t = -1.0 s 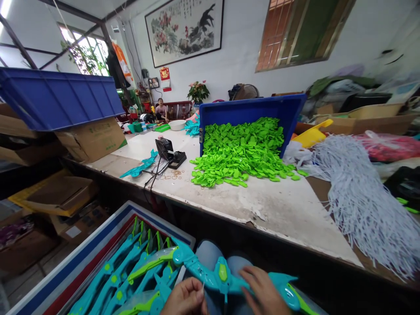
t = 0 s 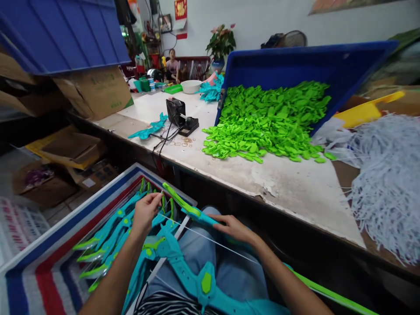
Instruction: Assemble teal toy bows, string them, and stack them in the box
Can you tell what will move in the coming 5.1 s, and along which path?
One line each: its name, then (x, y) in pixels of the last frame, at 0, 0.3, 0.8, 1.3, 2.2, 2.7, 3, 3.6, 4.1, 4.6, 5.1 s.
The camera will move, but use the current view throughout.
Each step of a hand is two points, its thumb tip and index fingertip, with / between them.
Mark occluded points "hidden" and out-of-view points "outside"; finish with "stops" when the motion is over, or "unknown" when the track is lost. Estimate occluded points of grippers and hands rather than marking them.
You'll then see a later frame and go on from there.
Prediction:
white bow string: (220, 246) (219, 239) (219, 237) (215, 238) (218, 233) (242, 243) (243, 249) (237, 249) (233, 248) (235, 250) (234, 257)
left hand: (165, 193)/(164, 196) (167, 188)/(166, 192) (168, 186)/(166, 189) (168, 190)/(166, 190) (169, 194)/(169, 195) (168, 186)/(168, 188) (166, 187)/(166, 187) (172, 188)/(169, 190) (173, 193)/(173, 192) (173, 194)/(174, 197) (170, 201)/(172, 203)
right hand: (212, 224)/(204, 215) (212, 224)/(205, 216) (212, 224)/(205, 215) (200, 210)/(196, 201) (176, 184)/(177, 188) (167, 196)/(166, 199) (170, 194)/(168, 197) (171, 190)/(164, 185) (172, 190)/(168, 191) (177, 194)/(175, 198) (174, 201)/(172, 205)

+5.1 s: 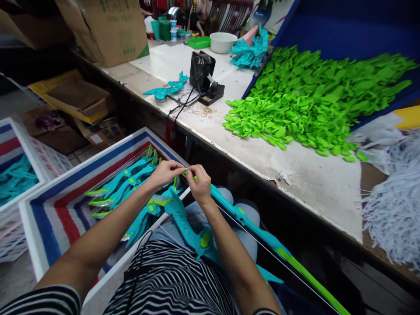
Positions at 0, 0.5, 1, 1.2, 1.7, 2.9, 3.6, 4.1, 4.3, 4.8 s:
teal and green toy bow: (204, 243) (204, 243) (196, 241) (205, 246) (212, 265) (205, 267) (197, 236) (187, 210) (188, 211) (201, 216)
white bow string: (241, 228) (233, 235) (227, 240) (227, 240) (227, 240) hidden hidden hidden hidden hidden
white bow string: hidden (171, 237) (164, 238) (166, 243) (139, 259) (158, 262) (156, 234) (164, 183) (174, 206) (240, 235)
left hand: (186, 169)/(186, 171) (153, 190)/(153, 188) (163, 220)/(163, 225) (154, 210)/(153, 216) (138, 187)/(140, 190) (153, 182)/(156, 179) (159, 181)/(161, 180) (165, 180)/(162, 176) (166, 180)/(165, 176) (175, 168)/(172, 167)
right hand: (190, 169)/(187, 173) (174, 185)/(169, 183) (156, 203)/(151, 192) (155, 203)/(153, 192) (162, 207)/(160, 195) (163, 182)/(158, 174) (162, 176)/(161, 180) (167, 177)/(167, 179) (177, 169)/(175, 171) (175, 180)/(171, 179)

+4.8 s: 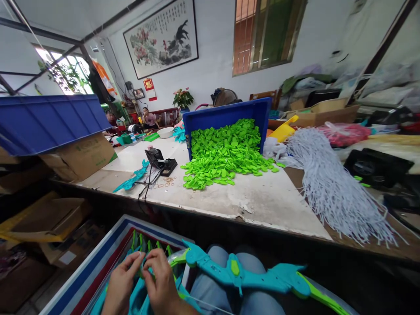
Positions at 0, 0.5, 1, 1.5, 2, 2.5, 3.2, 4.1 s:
teal and green toy bow: (189, 305) (189, 296) (156, 285) (156, 288) (156, 281) (157, 276) (180, 304) (181, 314)
white bow string: (207, 305) (202, 295) (145, 255) (146, 255) (145, 252) (148, 255) (156, 305) (155, 313)
left hand: (145, 254)/(144, 254) (141, 249)/(136, 253) (144, 250)/(143, 253) (147, 248)/(148, 253) (147, 245)/(148, 252) (150, 252)/(148, 255) (152, 263)/(149, 276) (153, 267)/(150, 283)
right hand: (146, 269)/(141, 271) (144, 267)/(141, 273) (150, 252)/(145, 258) (148, 250)/(141, 251) (146, 251)/(139, 249) (150, 251)/(146, 255) (148, 266)/(147, 270) (148, 268)/(151, 274)

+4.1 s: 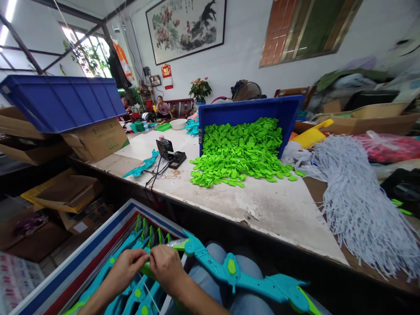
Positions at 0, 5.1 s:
teal and green toy bow: (231, 269) (219, 263)
teal and green toy bow: (175, 302) (200, 269)
left hand: (152, 255)/(148, 268) (214, 278)/(217, 254)

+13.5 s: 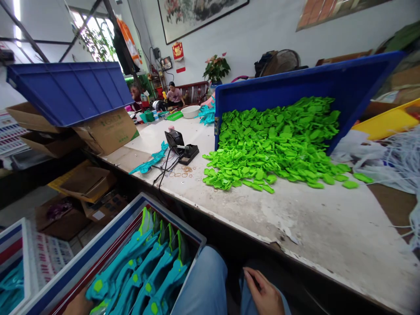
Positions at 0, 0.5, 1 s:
right hand: (244, 271)/(240, 269) (243, 271)/(240, 269) (233, 269)/(238, 269)

